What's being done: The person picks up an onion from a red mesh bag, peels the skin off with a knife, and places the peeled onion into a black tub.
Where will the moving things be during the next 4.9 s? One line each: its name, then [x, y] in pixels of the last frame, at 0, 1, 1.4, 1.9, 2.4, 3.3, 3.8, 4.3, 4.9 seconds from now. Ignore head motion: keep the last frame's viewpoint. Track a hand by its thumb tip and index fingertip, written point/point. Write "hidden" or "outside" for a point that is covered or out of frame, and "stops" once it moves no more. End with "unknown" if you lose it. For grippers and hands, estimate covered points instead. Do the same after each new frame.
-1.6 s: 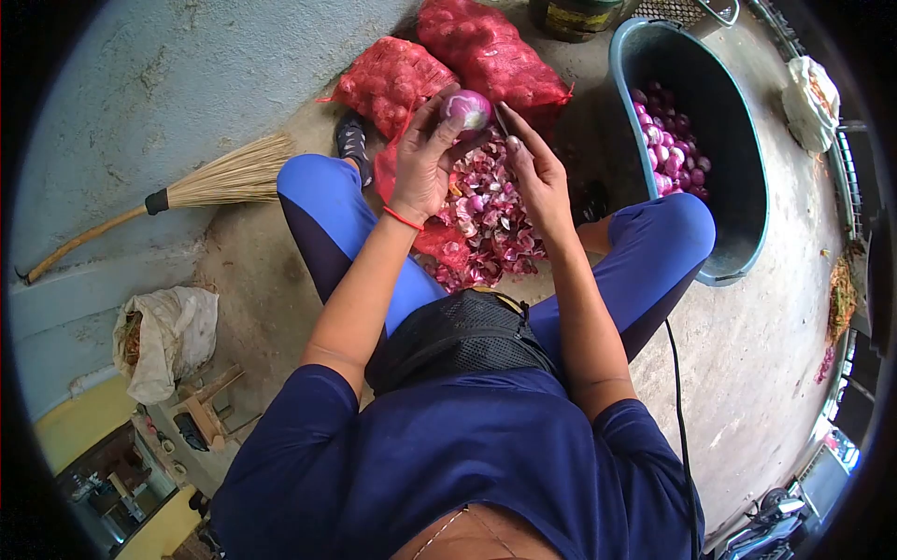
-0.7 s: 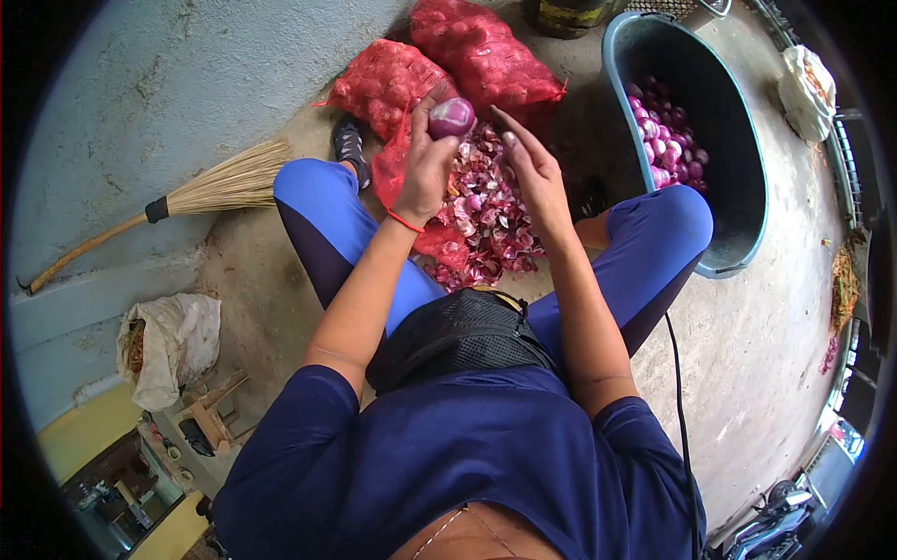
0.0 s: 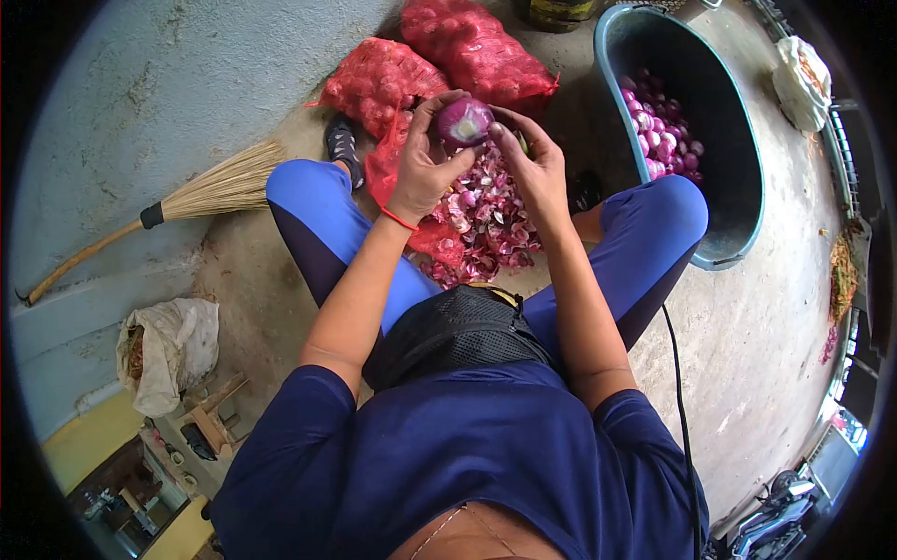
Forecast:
red onion: [464, 122] [478, 150] [469, 140] [468, 147] [463, 135] [464, 137] [457, 124] [449, 123] [446, 123]
small knife with yellow-green handle: [519, 139] [520, 140] [521, 148] [504, 148] [526, 143] [539, 134] [497, 128] [476, 132] [478, 134]
left hand: [474, 148]/[457, 93] [479, 176]/[485, 124] [474, 169]/[474, 117] [474, 170]/[472, 126] [480, 160]/[458, 113] [452, 126]/[460, 112] [443, 118]/[444, 97] [442, 121]/[425, 100] [447, 126]/[424, 104]
right hand: [494, 131]/[492, 110] [508, 151]/[508, 129] [485, 157]/[492, 125] [492, 155]/[500, 142] [491, 144]/[495, 118] [512, 135]/[517, 125] [499, 137]/[506, 97] [481, 144]/[478, 107] [484, 145]/[474, 111]

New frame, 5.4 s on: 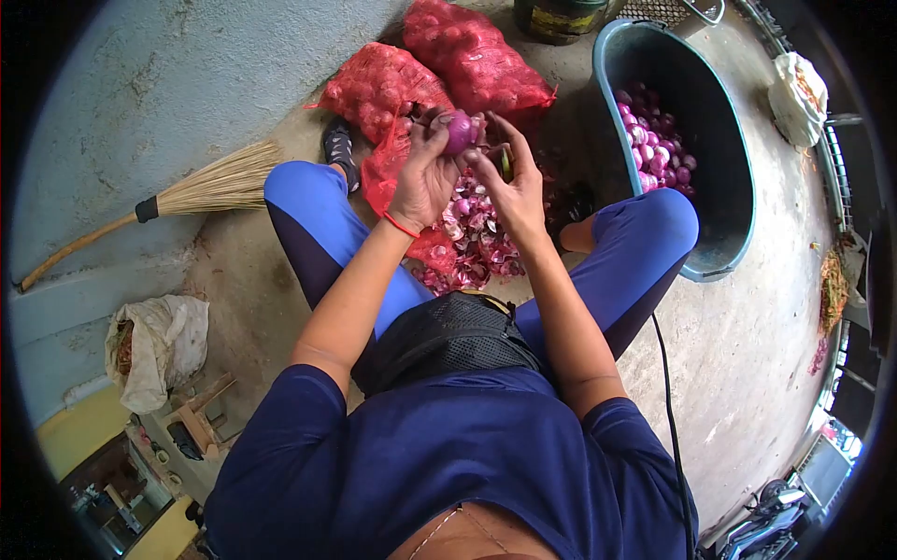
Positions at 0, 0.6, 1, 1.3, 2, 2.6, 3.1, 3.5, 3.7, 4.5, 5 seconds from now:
small knife with yellow-green handle: [506, 155] [540, 139] [543, 138] [569, 131] [464, 142] [491, 134] [497, 130] [487, 143] [481, 138] [464, 141] [469, 141]
left hand: [436, 129]/[443, 107] [424, 118]/[460, 114] [434, 125]/[456, 115] [433, 124]/[464, 120] [419, 121]/[448, 112] [444, 127]/[457, 113] [453, 143]/[449, 106] [454, 146]/[455, 100] [451, 145]/[451, 102] [438, 125]/[444, 113] [424, 113]/[454, 119]
right hand: [480, 146]/[491, 119] [514, 131]/[517, 132] [520, 130]/[524, 131] [547, 121]/[545, 122] [470, 160]/[474, 116] [492, 148]/[493, 109] [499, 141]/[496, 109] [491, 152]/[502, 110] [487, 152]/[489, 111] [473, 154]/[473, 115] [476, 160]/[471, 121]

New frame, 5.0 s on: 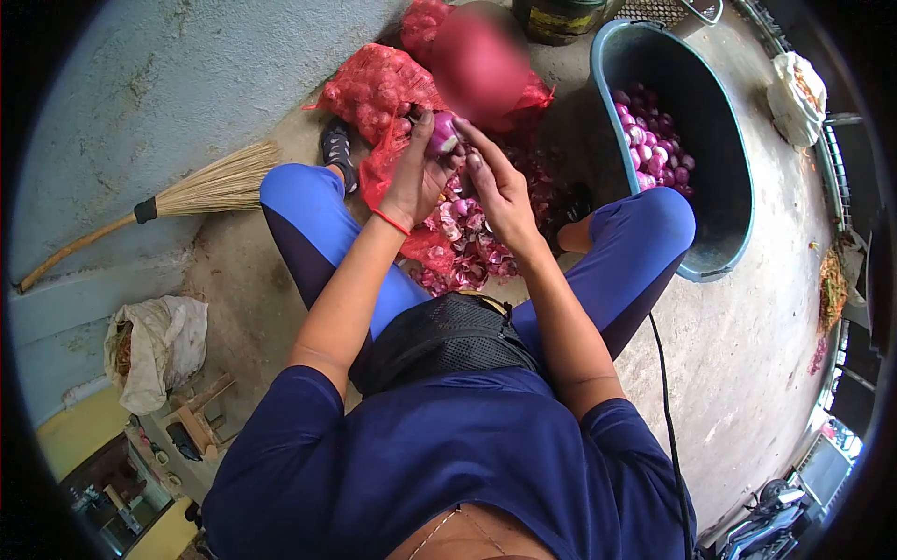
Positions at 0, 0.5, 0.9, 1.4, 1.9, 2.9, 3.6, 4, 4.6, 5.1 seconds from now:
small knife with yellow-green handle: [465, 142] [470, 142] [474, 138] [498, 129] [477, 135] [475, 141] [462, 150] stops
left hand: [420, 114]/[450, 120] [431, 118]/[459, 120] [441, 130]/[448, 114] [458, 144]/[449, 118] [460, 147]/[440, 117] [452, 137]/[444, 111] [436, 145]/[435, 114] [438, 147]/[441, 116] [435, 148]/[436, 105] [450, 146]/[429, 100]
right hand: [472, 161]/[467, 121] [471, 155]/[471, 118] [476, 152]/[479, 116] [499, 139]/[497, 111] [483, 150]/[479, 113] [479, 153]/[487, 112] [475, 160]/[474, 113] [477, 161]/[463, 128] [482, 159]/[467, 131] [480, 157]/[485, 111]

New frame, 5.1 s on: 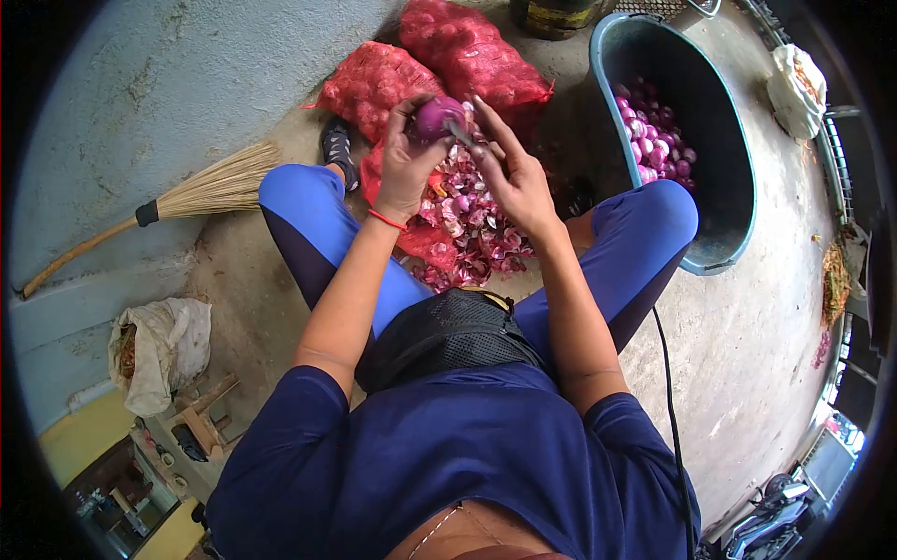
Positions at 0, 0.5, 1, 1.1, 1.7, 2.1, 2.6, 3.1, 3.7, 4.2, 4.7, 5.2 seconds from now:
red onion: [440, 119] [447, 124] [394, 126] [408, 131] [602, 131] hidden hidden hidden hidden hidden hidden hidden
small knife with yellow-green handle: [467, 140] [496, 129] [478, 170] [480, 179] [581, 173] [509, 148] [421, 103] [432, 118] [447, 136] [500, 191] [469, 146] [448, 158]
red onion with dry dark skin: hidden hidden hidden hidden hidden hidden hidden [422, 132] [423, 126] [427, 150] [445, 157] [425, 145]
left hand: [450, 141]/[427, 96] [448, 140]/[434, 99] [365, 122]/[406, 117] [386, 121]/[418, 122] [453, 116]/[486, 137] [237, 104]/[253, 134] [249, 106]/[271, 111] [236, 131]/[274, 118] [281, 128]/[318, 104] [414, 136]/[432, 129] [430, 136]/[444, 134] [400, 123]/[431, 128]
right hand: [480, 152]/[484, 105] [500, 136]/[491, 110] [472, 176]/[475, 160] [465, 185]/[478, 171] [618, 124]/[600, 132] [512, 96]/[505, 101] [422, 117]/[427, 99] [415, 139]/[432, 126] [435, 112]/[427, 127] [480, 142]/[474, 134] [472, 155]/[467, 129] [454, 175]/[449, 137]

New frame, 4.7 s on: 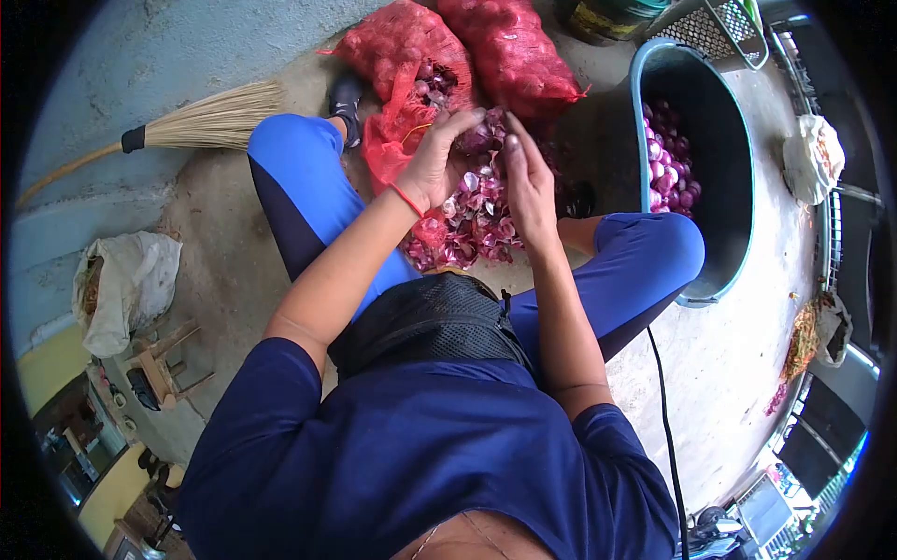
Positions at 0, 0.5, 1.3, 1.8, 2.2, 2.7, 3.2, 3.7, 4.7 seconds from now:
small knife with yellow-green handle: [507, 130] [484, 137] [465, 140] [480, 141] [489, 137] [509, 126] [508, 137] [486, 137] [495, 142]
red onion with dry dark skin: [478, 134] [459, 117] [457, 123] [458, 129] [468, 137] [458, 137] [459, 130] [464, 134] [453, 126]
left hand: [469, 109]/[482, 111] [439, 87]/[469, 100] [431, 100]/[471, 110] [428, 109]/[467, 116] [445, 101]/[479, 111] [444, 109]/[470, 123] [447, 108]/[460, 107] [451, 112]/[463, 104] [434, 101]/[462, 105]
right hand: [510, 140]/[508, 112] [486, 156]/[490, 116] [475, 156]/[480, 126] [478, 151]/[482, 129] [491, 149]/[492, 128] [517, 138]/[505, 125] [511, 144]/[511, 118] [494, 152]/[490, 122] [497, 152]/[500, 121]

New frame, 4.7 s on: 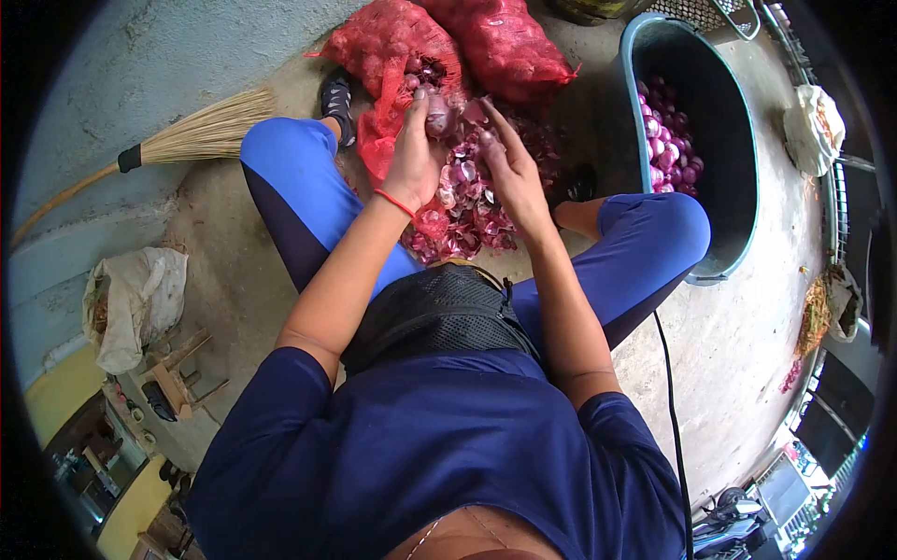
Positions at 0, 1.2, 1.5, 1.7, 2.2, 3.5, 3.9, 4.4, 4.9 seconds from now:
small knife with yellow-green handle: [482, 129] [491, 114] [466, 129] [467, 131] [488, 125] [491, 118] [488, 120] [509, 117] [532, 110]
red onion with dry dark skin: [439, 116] [442, 116] [449, 117] [450, 119] [461, 122] [467, 104] [464, 103] [473, 106] [476, 99]
left hand: [416, 93]/[446, 94] [419, 91]/[446, 92] [422, 98]/[443, 98] [422, 105]/[448, 102] [432, 101]/[458, 94] [472, 110]/[462, 76] [474, 116]/[461, 81] [471, 111]/[469, 84] [460, 103]/[467, 85]
right hand: [485, 138]/[486, 107] [491, 136]/[488, 105] [473, 145]/[478, 107] [473, 149]/[473, 118] [489, 130]/[483, 112] [498, 138]/[499, 95] [495, 141]/[495, 99] [520, 125]/[500, 103] [534, 119]/[531, 91]

